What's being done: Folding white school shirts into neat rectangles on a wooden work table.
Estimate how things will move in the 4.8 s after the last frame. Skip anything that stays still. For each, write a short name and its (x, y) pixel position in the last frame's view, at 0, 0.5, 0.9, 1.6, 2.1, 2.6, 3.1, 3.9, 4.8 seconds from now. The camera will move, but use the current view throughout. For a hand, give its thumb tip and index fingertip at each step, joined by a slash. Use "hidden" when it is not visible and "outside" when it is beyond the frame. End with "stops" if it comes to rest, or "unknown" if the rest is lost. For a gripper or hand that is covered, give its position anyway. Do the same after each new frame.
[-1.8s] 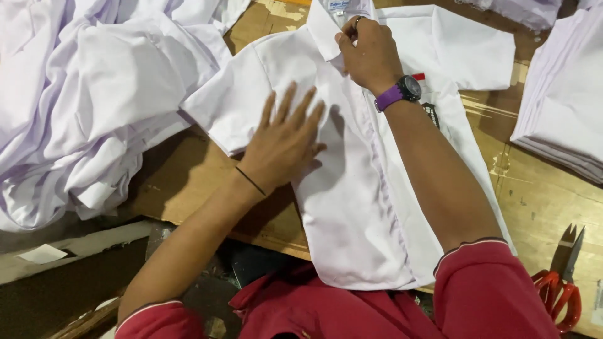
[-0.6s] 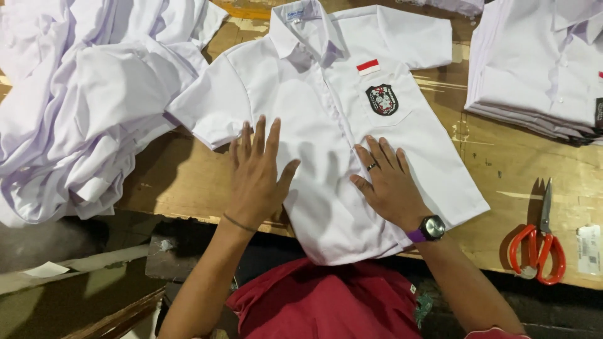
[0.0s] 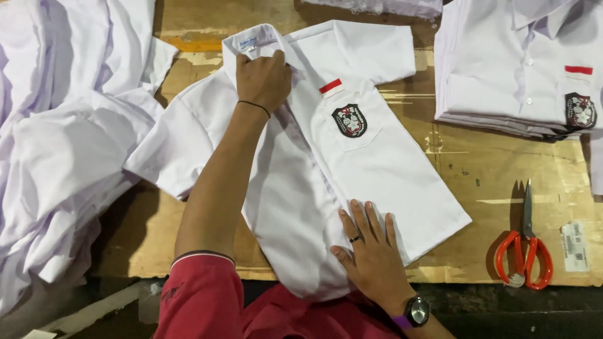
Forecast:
white school shirt with chest badge: (313, 160) (314, 131) (315, 128) (317, 132) (320, 134) (320, 139) (314, 139) (314, 142) (323, 143)
left hand: (280, 68)/(276, 74) (266, 30)/(260, 36) (286, 89)/(267, 51) (258, 119)/(238, 92) (344, 239)/(349, 202) (231, 121)/(225, 95) (231, 120)/(226, 94) (232, 121)/(228, 94) (320, 157)/(301, 118)
right hand: (333, 249)/(341, 210) (344, 211)/(346, 176) (348, 209)/(356, 166) (347, 210)/(356, 176) (355, 210)/(358, 175) (336, 250)/(341, 210) (253, 187)/(239, 144) (355, 302)/(345, 297) (363, 181)/(356, 150)

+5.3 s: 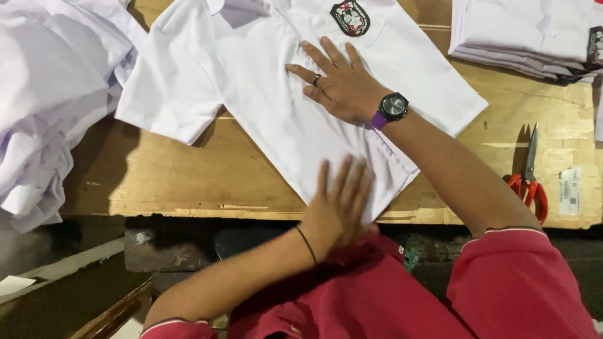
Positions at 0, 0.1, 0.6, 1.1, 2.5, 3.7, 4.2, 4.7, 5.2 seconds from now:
white school shirt with chest badge: (327, 71) (328, 68) (332, 69) (331, 71) (329, 63) (329, 73) (333, 76) (331, 83) (330, 78)
left hand: (379, 230)/(371, 172) (396, 316)/(406, 287) (394, 318)/(417, 290) (350, 188)/(333, 135) (352, 233)/(348, 235) (167, 136)/(139, 127) (155, 135)/(124, 127) (126, 142)/(114, 130) (164, 122)/(133, 100)
right hand: (305, 88)/(289, 66) (305, 87)/(289, 64) (306, 86)/(290, 63) (305, 87)/(291, 63) (303, 79)/(286, 56) (355, 190)/(362, 155) (363, 192)/(371, 156) (380, 193)/(379, 166) (350, 197)/(352, 159)

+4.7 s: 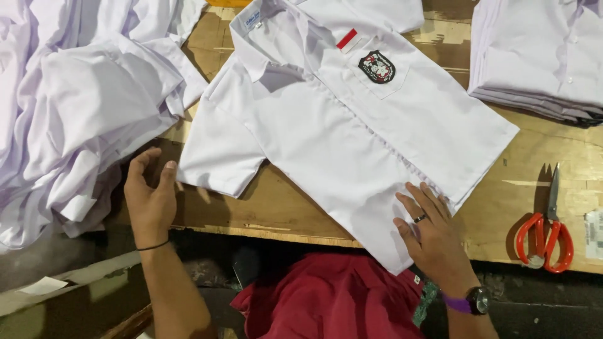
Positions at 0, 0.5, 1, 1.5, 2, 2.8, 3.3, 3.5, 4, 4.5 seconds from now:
white school shirt with chest badge: (354, 118) (353, 113) (354, 114) (354, 113) (351, 111) (352, 116) (347, 118) (346, 125) (331, 160) (327, 159)
left hand: (169, 162)/(160, 151) (202, 146)/(177, 125) (204, 156)/(179, 125) (294, 66)/(314, 42) (293, 68)/(302, 54) (290, 70)/(296, 59) (275, 82)/(275, 70) (267, 99)/(265, 92) (266, 189)/(255, 160) (247, 59)/(241, 62)
right hand: (397, 222)/(397, 196) (368, 224)/(371, 188) (389, 218)/(390, 193) (435, 179)/(440, 169) (442, 186)/(444, 179) (438, 192)/(444, 181) (443, 177)/(447, 164) (450, 167)/(451, 155) (451, 167)/(440, 153) (442, 87)/(447, 66)

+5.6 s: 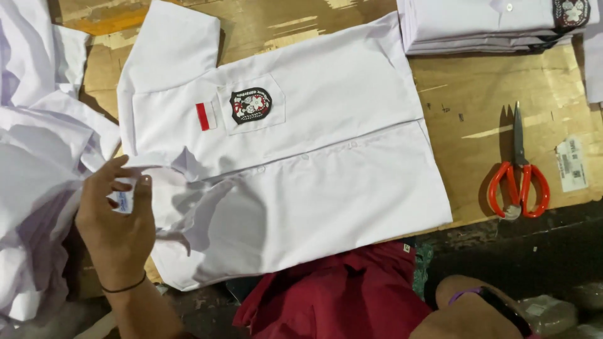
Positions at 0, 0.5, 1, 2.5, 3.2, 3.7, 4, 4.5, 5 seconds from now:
white school shirt with chest badge: (278, 158) (275, 171) (269, 161) (271, 144) (276, 143) (293, 139) (283, 149) (273, 155) (270, 161)
left hand: (140, 176)/(125, 159) (187, 187)/(188, 145) (172, 196)/(164, 181) (185, 175)/(184, 162) (152, 198)/(148, 186) (145, 308)/(147, 319) (222, 294)/(211, 273) (198, 300)/(206, 295) (198, 305)/(210, 292)
right hand: (479, 336)/outside (421, 153)/(418, 139) (405, 129)/(409, 126) (392, 104)/(392, 96) (409, 113)/(401, 103) (423, 182)/(423, 162) (430, 177)/(441, 159) (432, 188)/(449, 181) (425, 204)/(441, 197)

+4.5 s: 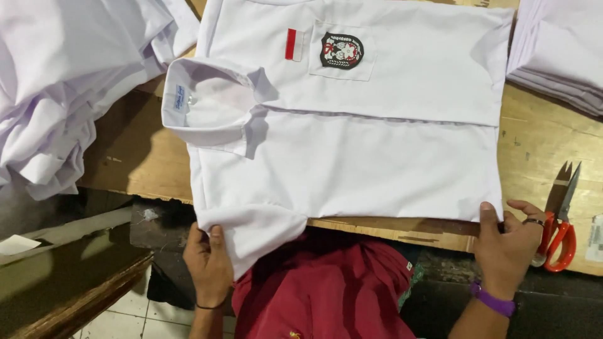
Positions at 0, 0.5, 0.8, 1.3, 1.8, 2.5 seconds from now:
white school shirt with chest badge: (349, 115) (341, 121) (345, 126) stops
left hand: (216, 227)/(222, 227) (214, 232)/(222, 226) (216, 231)/(231, 242) (206, 230)/(215, 221) (162, 151)/(150, 133) (178, 89)/(176, 66)
right hand: (485, 206)/(506, 205) (474, 217)/(488, 218) (475, 222)/(491, 221) (478, 221)/(489, 220) (485, 215)/(497, 208) (478, 172)/(487, 157)

